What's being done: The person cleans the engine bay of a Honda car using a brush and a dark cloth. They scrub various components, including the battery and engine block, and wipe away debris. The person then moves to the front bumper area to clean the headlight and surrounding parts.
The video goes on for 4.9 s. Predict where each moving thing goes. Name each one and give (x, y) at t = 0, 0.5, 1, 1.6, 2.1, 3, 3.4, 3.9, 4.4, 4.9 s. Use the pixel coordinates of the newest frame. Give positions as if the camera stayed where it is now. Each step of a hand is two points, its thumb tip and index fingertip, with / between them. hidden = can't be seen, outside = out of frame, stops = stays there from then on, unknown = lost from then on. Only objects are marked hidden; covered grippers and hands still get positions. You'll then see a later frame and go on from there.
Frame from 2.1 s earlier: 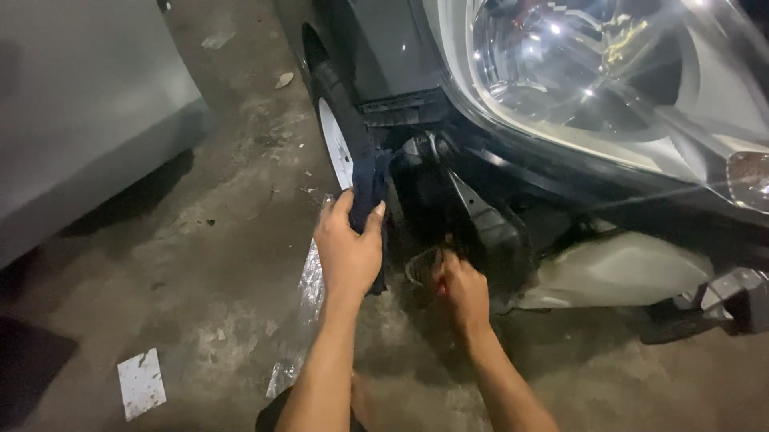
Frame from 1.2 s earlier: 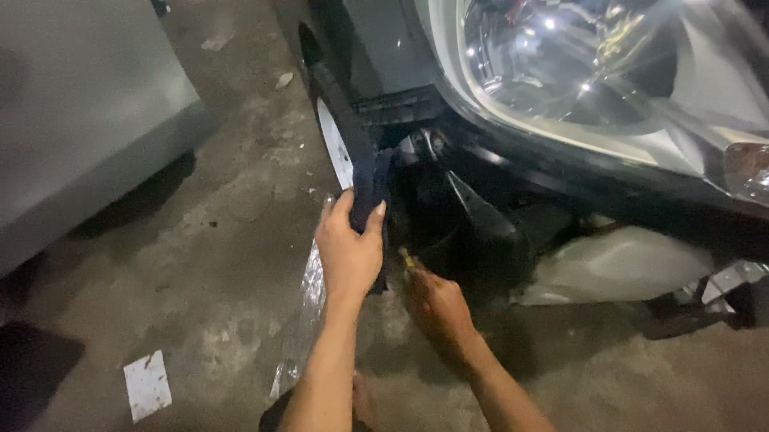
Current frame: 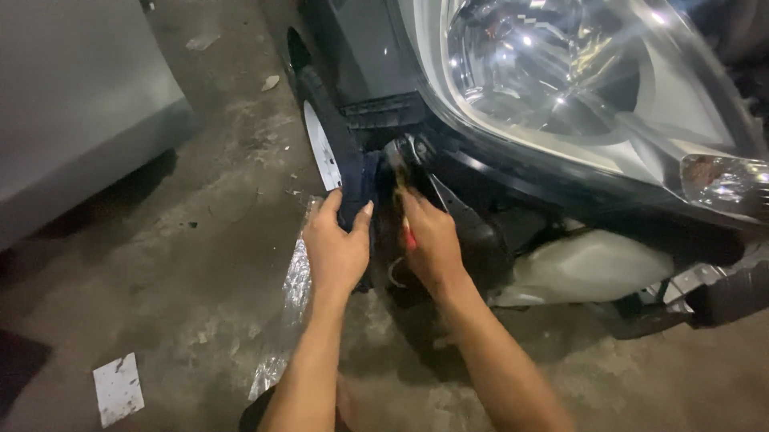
dark blue cloth: (353, 192) (354, 192) (392, 189) (396, 179) (392, 211) (345, 187) (334, 191) (348, 182) (344, 180) (356, 181)
yellow brush with red tip: (404, 206) (398, 210) (503, 262) (514, 257) (444, 209) (417, 186) (468, 244) (420, 199) (477, 285) (477, 287)
left hand: (367, 203)/(344, 190) (364, 206)/(342, 191) (413, 223)/(409, 211) (411, 213)/(410, 196) (403, 237)/(401, 241) (349, 223)/(343, 193) (348, 220)/(337, 196) (356, 213)/(348, 190) (353, 212)/(345, 183) (363, 215)/(355, 186)
right hand: (397, 218)/(395, 191) (389, 218)/(390, 203) (510, 269)/(507, 254) (526, 262)/(518, 252) (437, 223)/(432, 205) (405, 201)/(406, 182) (470, 275)/(466, 254) (448, 227)/(438, 231) (459, 345)/(467, 290) (460, 320)/(470, 290)

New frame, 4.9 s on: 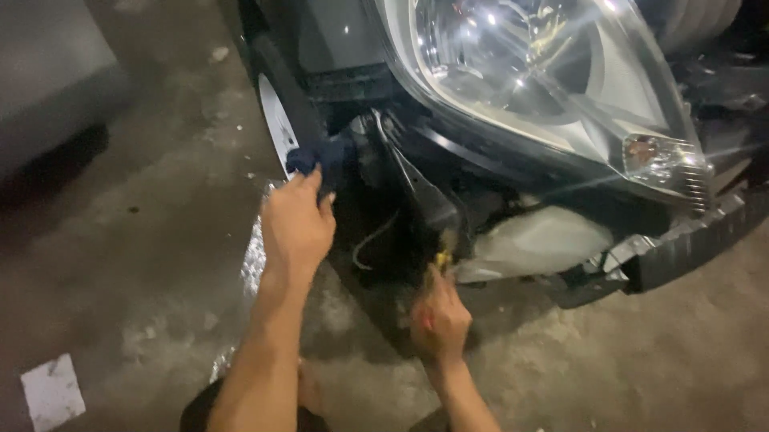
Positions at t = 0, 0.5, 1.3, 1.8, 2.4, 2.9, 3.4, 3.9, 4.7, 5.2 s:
dark blue cloth: (320, 161) (322, 169) (324, 163) (334, 164) (342, 166) (345, 169) (360, 174) (363, 177) (358, 179) (348, 169)
yellow brush with red tip: (440, 266) (434, 268) (399, 283) (413, 291) (416, 316) (441, 288) (446, 256) (449, 246) (459, 258) (422, 222)
left hand: (327, 196)/(318, 166) (334, 202)/(323, 178) (331, 200)/(323, 174) (341, 199)/(332, 175) (348, 203)/(340, 180) (349, 209)/(343, 186) (364, 210)/(360, 189) (368, 210)/(364, 191) (363, 212)/(359, 190) (352, 204)/(345, 181)
right hand: (424, 299)/(434, 270) (411, 290)/(419, 269) (390, 304)/(394, 287) (414, 308)/(412, 305) (425, 329)/(426, 330) (423, 323)/(431, 297) (441, 282)/(437, 248) (437, 258)/(441, 238) (445, 282)/(455, 258) (417, 253)/(418, 216)

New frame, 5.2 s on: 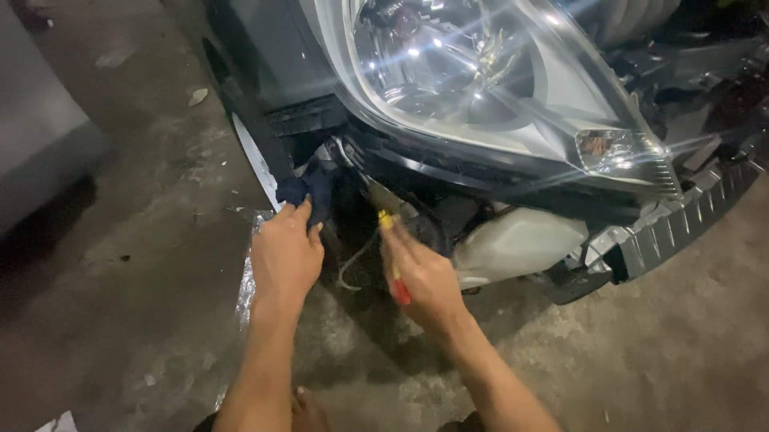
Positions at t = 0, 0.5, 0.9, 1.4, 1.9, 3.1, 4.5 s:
dark blue cloth: (308, 192) (321, 191) (335, 176) (350, 164) (309, 157) (330, 165) (357, 169)
yellow brush with red tip: (388, 234) (449, 206) (597, 224) (608, 214) (385, 168) (576, 215) (629, 242)
left hand: (316, 226)/(307, 204) (323, 225)/(318, 210) (337, 201)/(327, 174) (360, 203)/(360, 179) (328, 187)/(317, 155) (342, 196)/(340, 169) (367, 208)/(367, 188)
right hand: (388, 265)/(382, 229) (444, 214)/(447, 202) (596, 224)/(590, 253) (607, 232)/(604, 209) (398, 196)/(374, 157) (572, 239)/(570, 202) (628, 242)/(631, 248)

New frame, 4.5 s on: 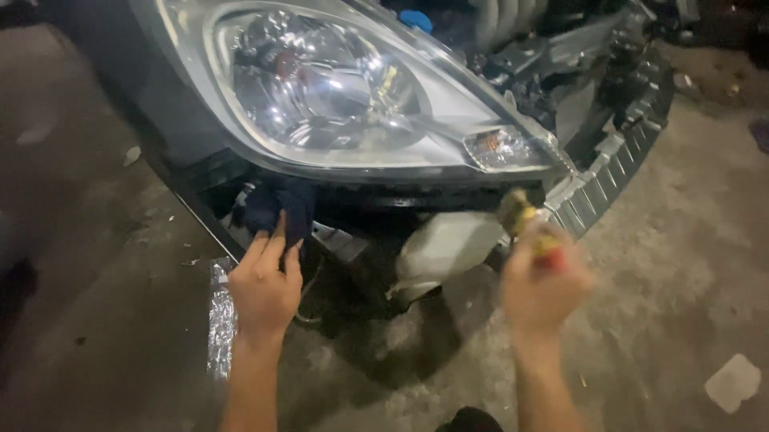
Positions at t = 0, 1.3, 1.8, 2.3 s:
dark blue cloth: (279, 210) (229, 214) (392, 200) (446, 198)
yellow brush with red tip: (531, 228) (444, 224) (556, 270) (555, 269)
left hand: (297, 244)/(292, 226) (249, 232)/(233, 215) (397, 219)/(401, 218) (431, 211)/(453, 198)
right hand: (530, 228)/(534, 233) (445, 225)/(446, 223) (569, 261)/(562, 264) (578, 263)/(574, 272)

